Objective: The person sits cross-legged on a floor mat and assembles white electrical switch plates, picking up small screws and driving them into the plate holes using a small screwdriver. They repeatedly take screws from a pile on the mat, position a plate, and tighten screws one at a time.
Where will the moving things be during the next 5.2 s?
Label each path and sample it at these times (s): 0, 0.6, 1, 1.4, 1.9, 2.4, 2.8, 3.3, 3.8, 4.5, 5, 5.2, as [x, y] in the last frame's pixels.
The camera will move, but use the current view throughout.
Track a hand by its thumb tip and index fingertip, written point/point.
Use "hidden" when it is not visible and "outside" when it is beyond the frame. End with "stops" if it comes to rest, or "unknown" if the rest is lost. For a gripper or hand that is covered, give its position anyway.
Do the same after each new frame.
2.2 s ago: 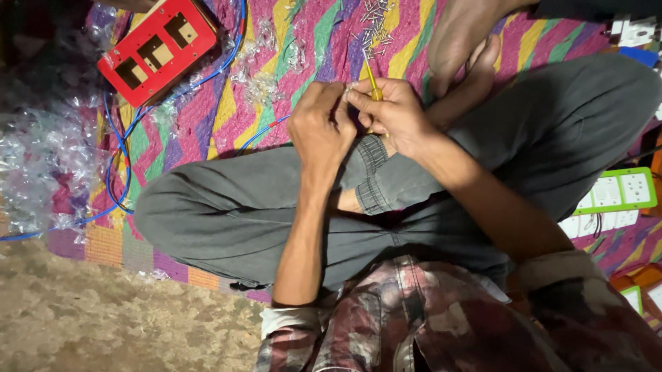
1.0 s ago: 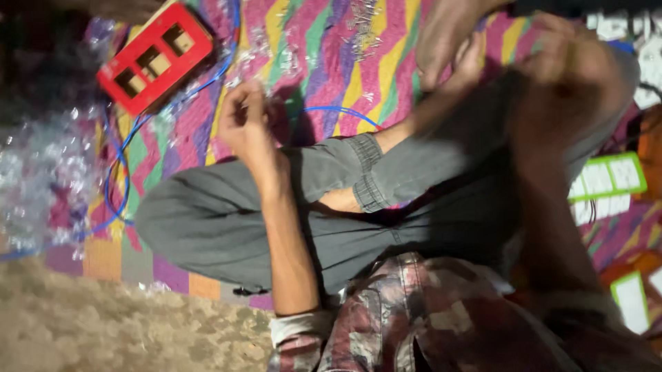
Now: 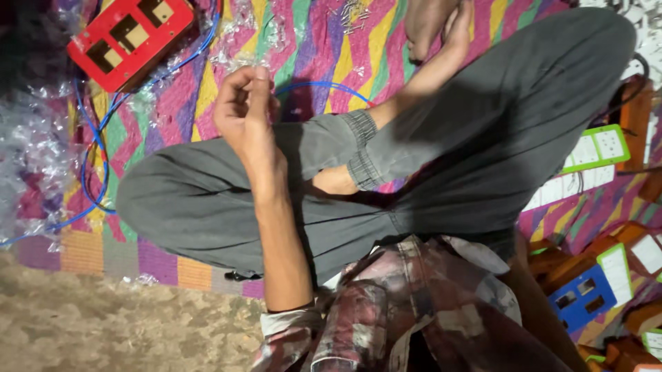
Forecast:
small yellow screwdriver: hidden hidden [395, 49] [409, 45] [408, 44] [359, 37] [360, 34] [369, 35] [346, 57] [346, 49] [371, 35] [382, 29]
small clear plastic screw packet: hidden hidden hidden [275, 20] [282, 41] [329, 59] [328, 56] [336, 46] [326, 48] [336, 47] [329, 77] [335, 67]
left hand: [259, 74]/[259, 76] [159, 97]/[160, 99] [280, 52]/[272, 52] [278, 34]/[270, 18] [285, 41]/[270, 44] [328, 55]/[327, 46] [324, 51]/[304, 45] [337, 53]/[332, 43] [315, 45]/[314, 41] [329, 59]/[333, 40] [324, 70]/[325, 66] [327, 58]/[331, 56]
right hand: [492, 228]/[486, 226] [623, 90]/[617, 97] [375, 48]/[365, 64] [392, 45]/[380, 58] [388, 42]/[379, 55] [332, 57]/[329, 44] [337, 51]/[339, 52] [346, 49]/[345, 45] [346, 57]/[333, 36] [344, 50]/[349, 50] outside [365, 37]/[360, 22]

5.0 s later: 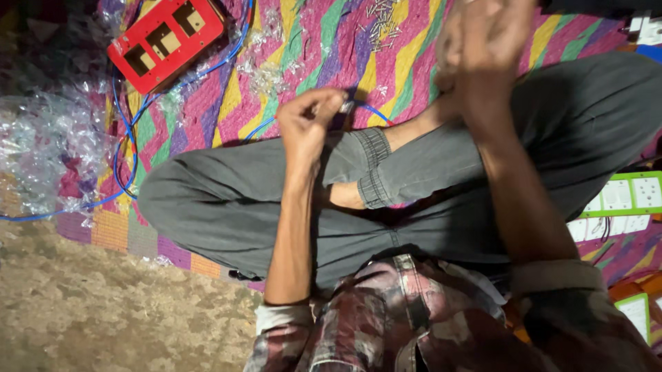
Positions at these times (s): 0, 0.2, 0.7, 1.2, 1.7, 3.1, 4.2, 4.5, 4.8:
small yellow screwdriver: [391, 71] [402, 66] [377, 82] [375, 83] [372, 86] [343, 97] [285, 92] [302, 77] [337, 82]
small clear plastic screw packet: [345, 105] [352, 96] [351, 90] [346, 90] [342, 88] hidden hidden hidden hidden
left hand: [341, 98]/[342, 94] [346, 87]/[350, 84] [341, 88]/[340, 80] [339, 85]/[336, 84] [335, 85]/[333, 82] [198, 101]/[193, 103] [97, 246]/[51, 258] [208, 194]/[167, 190] [307, 117]/[285, 90]
right hand: [456, 11]/[457, 34] [383, 74]/[381, 57] [356, 90]/[353, 82] [353, 96]/[352, 84] [350, 96]/[350, 88] [321, 103]/[321, 88] [274, 105]/[275, 84] [280, 76]/[286, 78] [319, 89]/[318, 93]

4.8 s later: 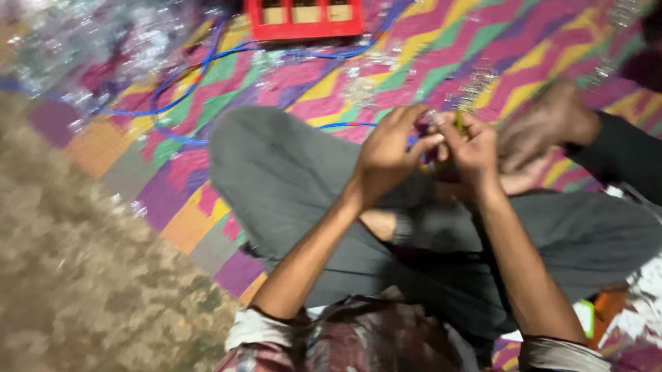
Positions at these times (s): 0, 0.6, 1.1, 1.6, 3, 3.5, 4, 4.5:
small yellow screwdriver: [459, 123] [489, 129] [486, 129] [469, 133] hidden [498, 149] [493, 145] [461, 150]
small clear plastic screw packet: [432, 121] [462, 123] [454, 120] [456, 119] [446, 136] [461, 140] [467, 134] [430, 134]
left hand: [437, 136]/[423, 106] [459, 118]/[458, 113] [458, 122]/[459, 115] [447, 114]/[447, 107] [441, 132]/[444, 125] [446, 135]/[446, 126] [455, 134]/[454, 127] [432, 123]/[434, 121]
right hand: [440, 120]/[435, 124] [474, 125]/[464, 129] [465, 126]/[461, 123] [473, 136]/[471, 113] [536, 119]/[565, 103] [481, 146]/[482, 136] [481, 139]/[486, 135] [455, 148]/[466, 146]

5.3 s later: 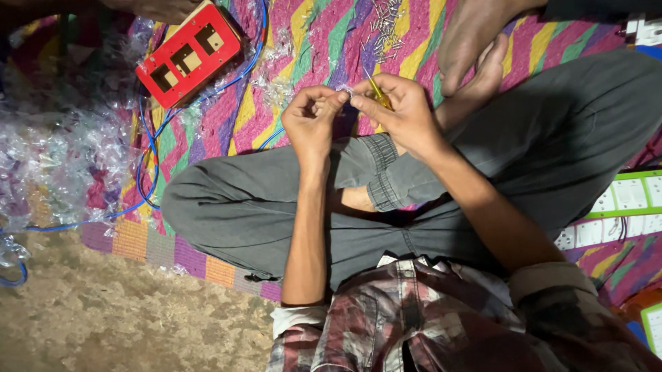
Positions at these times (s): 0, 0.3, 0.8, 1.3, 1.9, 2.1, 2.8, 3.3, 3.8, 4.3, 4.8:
small yellow screwdriver: [376, 90] [381, 90] [380, 89] [378, 92] [377, 91] [373, 95] [353, 123] [377, 96] [380, 96] [360, 105] [376, 97]
small clear plastic screw packet: [346, 92] [348, 92] [348, 94] [349, 100] [355, 104] [349, 106] [333, 106] [340, 102] [349, 103] [341, 107] [347, 105]
left hand: [343, 93]/[335, 94] [344, 93]/[338, 95] [345, 96]/[341, 96] [343, 97]/[342, 98] [349, 93]/[347, 92] [340, 95]/[339, 98] [324, 94]/[323, 97] [329, 91]/[329, 94] [343, 98]/[331, 95] [340, 103]/[319, 108] [347, 100]/[329, 94]
right hand: [356, 104]/[353, 95] [356, 101]/[356, 92] [358, 101]/[359, 93] [356, 103]/[357, 96] [361, 100]/[365, 91] [355, 103]/[357, 95] [342, 125]/[347, 118] [350, 104]/[351, 100] [354, 102]/[352, 96] [348, 113]/[357, 102] [352, 108]/[355, 103]

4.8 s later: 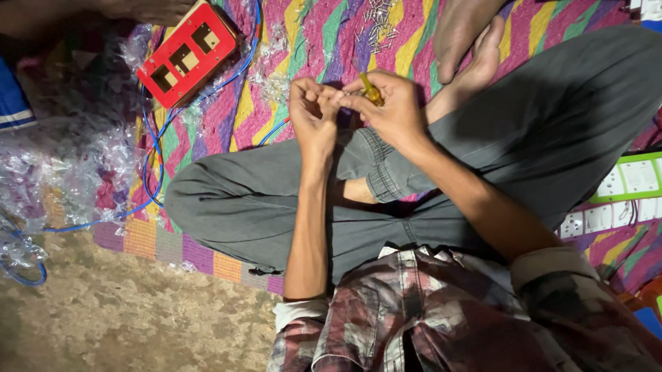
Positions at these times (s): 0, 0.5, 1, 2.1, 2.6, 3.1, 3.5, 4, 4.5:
small yellow screwdriver: [368, 87] [372, 82] [370, 85] [388, 67] [382, 75] [383, 68] [375, 80] [371, 89] outside
small clear plastic screw packet: [340, 96] [345, 99] [340, 100] [354, 84] [350, 91] [350, 89] [340, 92] [268, 99] [177, 111]
left hand: [341, 91]/[322, 86] [345, 96]/[344, 97] [343, 92]/[343, 97] [351, 90]/[350, 91] [347, 96]/[345, 91] [346, 91]/[345, 89] [337, 89]/[335, 91] [282, 84]/[288, 87] [175, 113]/[187, 124]
right hand: [345, 99]/[348, 93] [349, 97]/[357, 86] [345, 100]/[347, 86] [362, 82]/[364, 79] [354, 88]/[358, 85] [356, 87]/[359, 82] [347, 97]/[347, 90] [345, 109]/[347, 103] outside

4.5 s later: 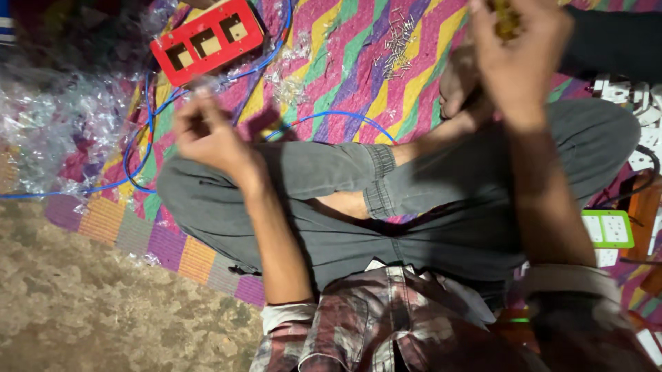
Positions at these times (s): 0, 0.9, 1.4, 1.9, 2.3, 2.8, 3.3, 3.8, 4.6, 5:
small yellow screwdriver: [504, 16] [477, 91] [465, 97] [411, 87] [405, 87] [421, 81] [407, 87] [392, 93] [408, 90] [415, 89]
small clear plastic screw packet: hidden hidden [323, 84] [377, 90] [364, 78] [394, 84] [383, 82] [379, 82] [379, 94] [388, 90]
left hand: [202, 88]/[209, 102] [297, 88]/[288, 84] [334, 75]/[325, 73] [370, 88]/[365, 87] [357, 68]/[350, 67] [382, 81]/[381, 75] [371, 87]/[370, 84] [366, 84]/[366, 80] [377, 95]/[378, 91] [386, 97]/[381, 86]
right hand: [478, 7]/[489, 12] [458, 88]/[463, 78] [455, 99]/[455, 90] [389, 93]/[389, 77] [386, 92]/[385, 92] [398, 88]/[394, 84] [400, 82]/[395, 78] [399, 98]/[387, 77] [441, 59]/[443, 44] [394, 89]/[392, 86]

